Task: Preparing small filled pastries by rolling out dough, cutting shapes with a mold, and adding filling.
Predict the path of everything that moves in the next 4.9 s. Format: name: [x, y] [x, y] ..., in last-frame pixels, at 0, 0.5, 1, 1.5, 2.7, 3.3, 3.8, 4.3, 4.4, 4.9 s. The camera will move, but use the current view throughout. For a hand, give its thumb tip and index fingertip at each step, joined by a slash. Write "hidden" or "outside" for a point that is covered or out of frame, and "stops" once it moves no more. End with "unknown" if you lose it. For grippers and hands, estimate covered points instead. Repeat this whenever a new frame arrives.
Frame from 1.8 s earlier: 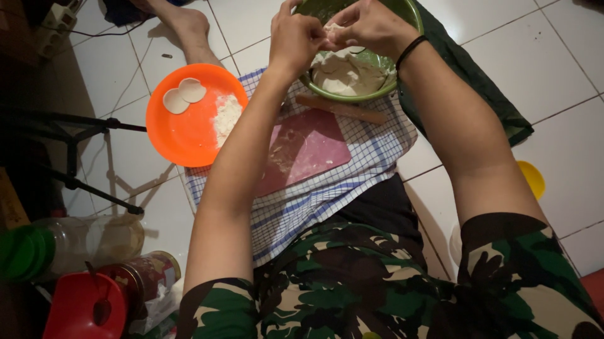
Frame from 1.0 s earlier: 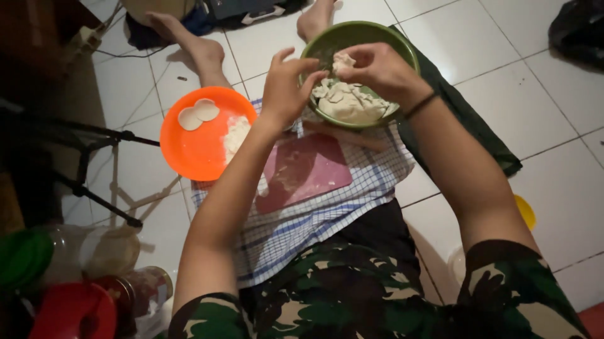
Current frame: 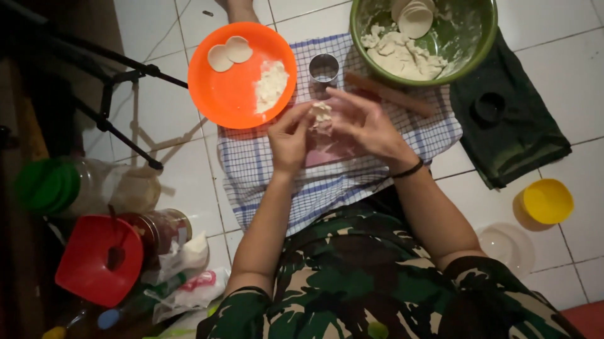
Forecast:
small piece of white dough: [321, 114] [312, 110] [305, 105] [324, 114] [327, 121] [332, 119] [332, 119] [326, 116] stops
left hand: [317, 114]/[315, 103] [306, 112]/[298, 98] [304, 109]/[298, 98] [325, 120]/[321, 108] [332, 122]/[337, 113] [336, 123]/[331, 112] [333, 123]/[330, 109] [327, 118]/[324, 108] [324, 119]/[324, 108] [334, 124]/[330, 116]
right hand: [327, 130]/[324, 87] [319, 132]/[321, 125] [312, 133]/[315, 131] [324, 121]/[328, 119] [327, 130]/[323, 101] [325, 125]/[326, 109] [325, 126]/[327, 105] [326, 128]/[325, 108] [328, 125]/[328, 106] [333, 126]/[328, 120]

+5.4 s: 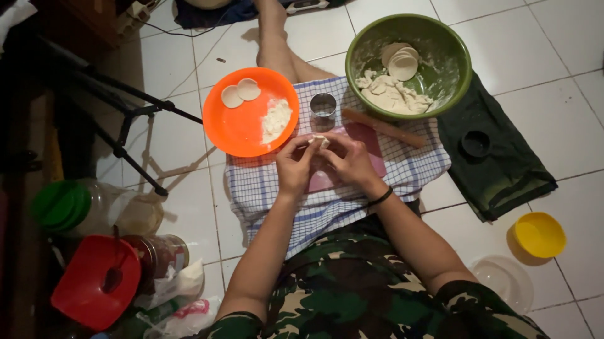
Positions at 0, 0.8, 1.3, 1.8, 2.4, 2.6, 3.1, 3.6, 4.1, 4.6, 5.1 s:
right hand: [316, 154]/[317, 135] [321, 146]/[325, 131] [323, 149]/[323, 141] [321, 147]/[319, 138] [321, 147]/[317, 140] [320, 150]/[318, 142] [323, 149]/[320, 143] [318, 149]/[315, 128] [318, 149]/[317, 135] [323, 147]/[322, 131] [319, 145]/[326, 124]

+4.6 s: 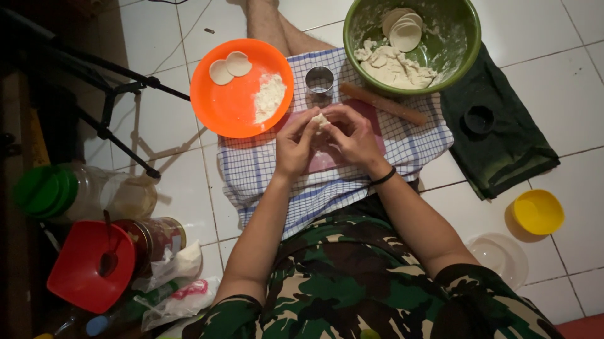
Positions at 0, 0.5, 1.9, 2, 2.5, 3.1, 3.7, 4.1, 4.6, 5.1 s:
right hand: [320, 127]/[319, 111] [317, 125]/[323, 102] [314, 131]/[316, 107] [312, 138]/[313, 107] [318, 129]/[320, 108] [314, 128]/[317, 116] [318, 123]/[321, 109] [320, 124]/[318, 115] [311, 133]/[313, 99] [314, 133]/[313, 102]

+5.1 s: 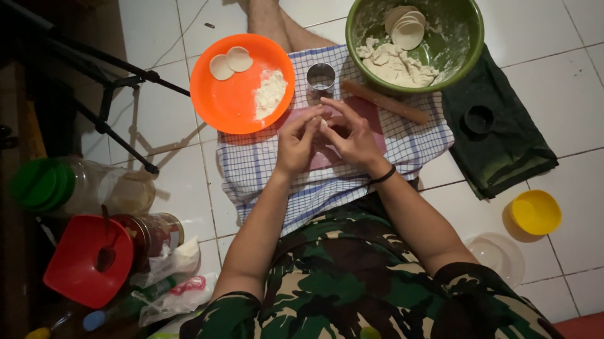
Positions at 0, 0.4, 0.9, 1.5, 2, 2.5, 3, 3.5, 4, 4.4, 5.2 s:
right hand: [317, 130]/[316, 99] [317, 124]/[322, 95] [319, 126]/[325, 95] [319, 131]/[321, 98] [319, 125]/[323, 111] [323, 121]/[329, 104] [314, 136]/[316, 102] [318, 134]/[316, 101] [321, 130]/[326, 91] [316, 137]/[315, 100] [313, 137]/[315, 98]

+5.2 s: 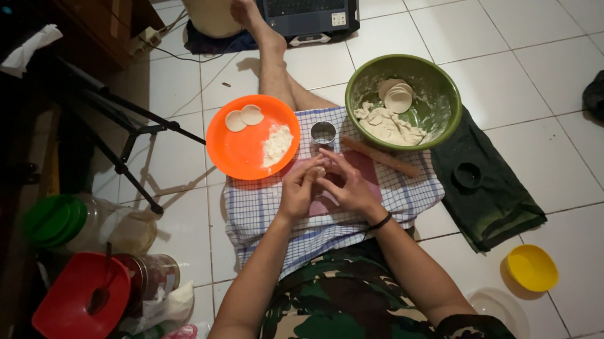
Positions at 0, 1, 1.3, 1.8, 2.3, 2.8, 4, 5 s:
left hand: [318, 168]/[326, 161] [314, 164]/[327, 158] [320, 166]/[328, 154] [322, 169]/[325, 152] [321, 168]/[325, 152] [318, 166]/[323, 151] stops
right hand: [313, 184]/[316, 149] [322, 178]/[327, 146] [318, 177]/[323, 148] [327, 169]/[334, 148] [324, 172]/[333, 151] [325, 167]/[325, 156] stops

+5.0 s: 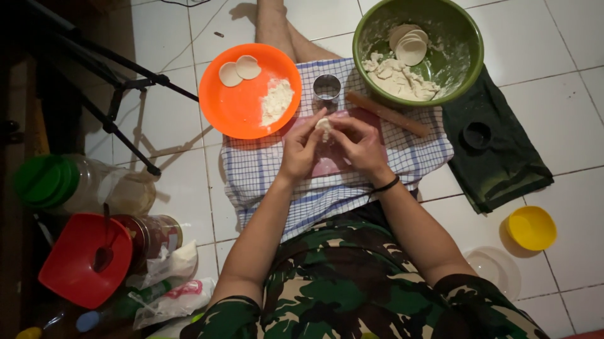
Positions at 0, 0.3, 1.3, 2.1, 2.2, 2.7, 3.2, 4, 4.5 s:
right hand: [325, 134]/[326, 121] [322, 136]/[322, 116] [333, 128]/[332, 117] [331, 131]/[332, 120] [330, 130]/[332, 117] [327, 132]/[325, 115] [318, 144]/[320, 106] [319, 143]/[319, 106] [322, 141]/[324, 109]

